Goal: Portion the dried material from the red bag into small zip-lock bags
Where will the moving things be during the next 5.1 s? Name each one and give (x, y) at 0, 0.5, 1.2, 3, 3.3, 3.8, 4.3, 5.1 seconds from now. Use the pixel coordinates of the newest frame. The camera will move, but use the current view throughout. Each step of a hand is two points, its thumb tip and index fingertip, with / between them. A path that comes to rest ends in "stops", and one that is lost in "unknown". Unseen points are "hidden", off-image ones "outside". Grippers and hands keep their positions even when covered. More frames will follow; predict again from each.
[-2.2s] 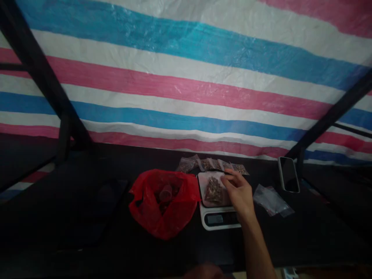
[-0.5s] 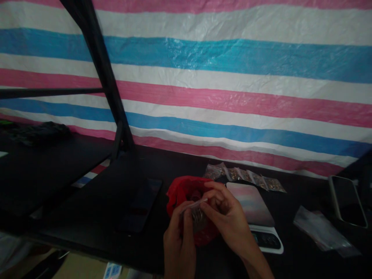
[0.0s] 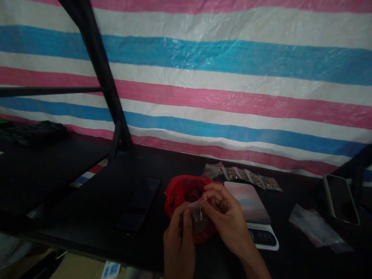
filled small zip-lock bag: (198, 215) (199, 218) (213, 211) (273, 188) stops
clear small zip-lock bag: (309, 226) (309, 226) (309, 226) (304, 212) (233, 220) (219, 239) (217, 241) (188, 239)
red plastic bag of dried material: (186, 198) (186, 198) (186, 198) (186, 198) (186, 198) (186, 198) (186, 198) (193, 206)
left hand: (187, 208)/(192, 206) (191, 208)/(194, 206) (199, 207)/(202, 205) (199, 229)/(209, 227) (230, 236)/(223, 211) (206, 230)/(215, 212) (216, 237)/(219, 216) (192, 228)/(193, 213)
right hand: (199, 198)/(203, 190) (200, 203)/(205, 194) (203, 207)/(207, 192) (302, 214)/(301, 208) (246, 227)/(242, 219) (224, 232)/(212, 217) (224, 233)/(209, 210) (222, 204)/(208, 206)

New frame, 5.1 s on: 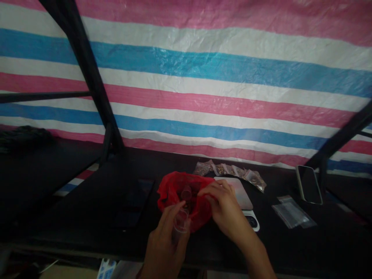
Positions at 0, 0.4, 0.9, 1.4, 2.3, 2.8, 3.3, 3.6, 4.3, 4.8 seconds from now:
clear small zip-lock bag: (180, 227) (185, 235) (190, 247) (188, 254) (177, 243) (174, 250) (172, 252) (168, 255) (169, 246) (163, 230)
red plastic bag of dried material: (185, 201) (192, 205) (189, 202) (189, 205) (191, 215) (191, 215) (188, 212) (190, 214) (190, 213) (187, 210)
small clear plastic scoop cup: (186, 195) (186, 195) (193, 196) (193, 201) (199, 217) (203, 212) (198, 222) (199, 222) (197, 214) (192, 212)
left hand: (184, 218)/(185, 205) (187, 230)/(189, 211) (195, 241)/(196, 225) (193, 245)/(194, 231) (184, 225)/(185, 223) (172, 228)/(179, 229) (163, 220)/(175, 226) (161, 226)/(173, 229) (167, 214)/(175, 220) (160, 204)/(169, 214)
right hand: (210, 196)/(198, 199) (230, 216)/(221, 223) (203, 200)/(193, 194) (195, 203)/(193, 198) (205, 224)/(199, 214) (206, 215)/(202, 205) (206, 226)/(199, 219) (200, 233)/(199, 224) (196, 219)/(196, 205) (192, 214)/(189, 209)

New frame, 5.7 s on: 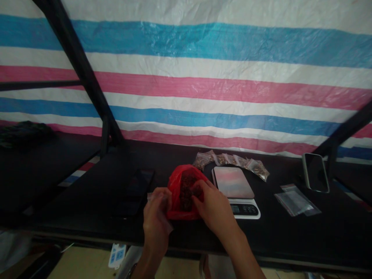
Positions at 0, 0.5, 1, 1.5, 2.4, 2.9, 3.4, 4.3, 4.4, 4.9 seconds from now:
clear small zip-lock bag: (160, 211) (158, 211) (163, 240) (159, 234) (160, 231) (156, 211) (177, 194) (190, 191) stops
red plastic bag of dried material: (187, 193) (183, 194) (182, 201) (184, 200) (182, 199) (188, 195) stops
small clear plastic scoop cup: (195, 194) (189, 200) (190, 204) (191, 203) (186, 196) (187, 195) (195, 195) (193, 182) (193, 183) (190, 182)
left hand: (168, 190)/(169, 201) (161, 190)/(165, 202) (167, 211)/(170, 217) (159, 207)/(166, 212) (163, 203)/(165, 207) (168, 197)/(152, 182) (182, 185)/(182, 184) (195, 194)/(190, 179) (195, 193)/(190, 179) (189, 193)/(187, 177)
right hand: (194, 196)/(193, 189) (194, 207)/(186, 201) (196, 209)/(186, 205) (202, 204)/(190, 203) (187, 194)/(188, 198) (189, 187)/(188, 192) (197, 190)/(197, 194) (194, 174)/(195, 174) (193, 180)/(193, 178) (188, 192)/(190, 185)

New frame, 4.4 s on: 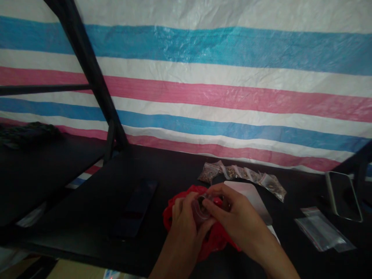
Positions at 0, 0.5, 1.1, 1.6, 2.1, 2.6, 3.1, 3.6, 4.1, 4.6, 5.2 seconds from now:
clear small zip-lock bag: (198, 212) (197, 208) (199, 203) (203, 208) (196, 211) (181, 205) (183, 209) (169, 203) (175, 213) (164, 203) (172, 206)
red plastic bag of dried material: (199, 222) (199, 222) (199, 222) (199, 222) (199, 222) (199, 222) (194, 225) (195, 222) (197, 229) (197, 218) (199, 223)
small clear plastic scoop cup: (204, 205) (201, 204) (203, 196) (210, 199) (205, 207) (216, 200) (203, 207) (205, 208) (205, 217) (203, 213) (205, 209)
left hand: (204, 214)/(198, 195) (196, 212)/(194, 192) (198, 206)/(195, 189) (198, 207)/(199, 190) (194, 209)/(194, 193) (182, 199)/(176, 186) (187, 194)/(185, 189) (175, 186)/(173, 183) (185, 193)/(181, 193) (165, 191)/(172, 186) (177, 186)/(179, 188)
right hand: (203, 201)/(203, 198) (199, 217)/(201, 208) (208, 202)/(205, 204) (212, 203)/(204, 193) (210, 210)/(201, 210) (215, 202)/(206, 197) (206, 208)/(196, 199) (211, 215)/(204, 203) (216, 223)/(209, 208) (204, 222)/(198, 212) (210, 211)/(206, 198)

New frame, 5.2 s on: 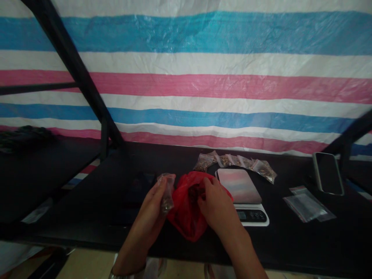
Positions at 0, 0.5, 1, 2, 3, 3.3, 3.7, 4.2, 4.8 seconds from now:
clear small zip-lock bag: (166, 193) (159, 192) (159, 192) (168, 187) (169, 191) (161, 191) (164, 191) (173, 193) (172, 195)
red plastic bag of dried material: (192, 205) (183, 205) (181, 203) (181, 203) (184, 202) (182, 200) (183, 206) stops
small clear plastic scoop cup: (199, 195) (190, 199) (188, 208) (192, 179) (188, 188) (188, 190) (188, 193) (175, 185) (173, 182)
left hand: (170, 175)/(173, 177) (158, 177)/(167, 175) (168, 183)/(157, 170) (174, 187)/(169, 170) (175, 190)/(172, 185) (172, 184)/(165, 182) (173, 187)/(167, 181) (176, 193)/(174, 182) (176, 193)/(171, 182)
right hand: (203, 196)/(200, 185) (193, 204)/(181, 196) (191, 208)/(184, 203) (196, 183)/(190, 180) (190, 187)/(185, 182) (188, 193)/(181, 189) (187, 192)/(186, 188) (181, 192)/(173, 179) (178, 191)/(170, 180)

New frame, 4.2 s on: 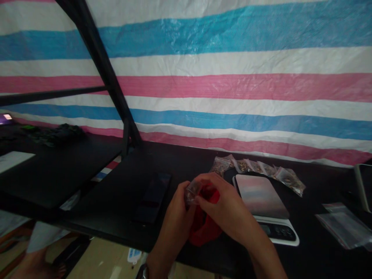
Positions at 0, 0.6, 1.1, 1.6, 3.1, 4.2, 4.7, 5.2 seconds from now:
clear small zip-lock bag: (191, 195) (190, 198) (166, 208) (192, 219) (173, 202) (168, 198) (181, 199) (171, 198)
red plastic bag of dried material: (205, 213) (205, 213) (205, 213) (205, 213) (204, 202) (206, 200) (207, 198) (202, 201)
small clear plastic scoop cup: (195, 188) (194, 186) (216, 195) (213, 200) (202, 201) (210, 199) (205, 197) (204, 199)
left hand: (194, 196)/(191, 184) (195, 197)/(189, 184) (181, 198)/(167, 194) (199, 221)/(193, 218) (187, 202)/(178, 198) (186, 200)/(172, 196) (192, 201)/(185, 196) (184, 200)/(176, 196)
right hand: (200, 196)/(193, 182) (199, 195)/(192, 184) (220, 201)/(207, 195) (224, 209)/(207, 204) (200, 207)/(194, 200) (211, 204)/(204, 195) (206, 201)/(199, 193) (202, 203)/(195, 196)

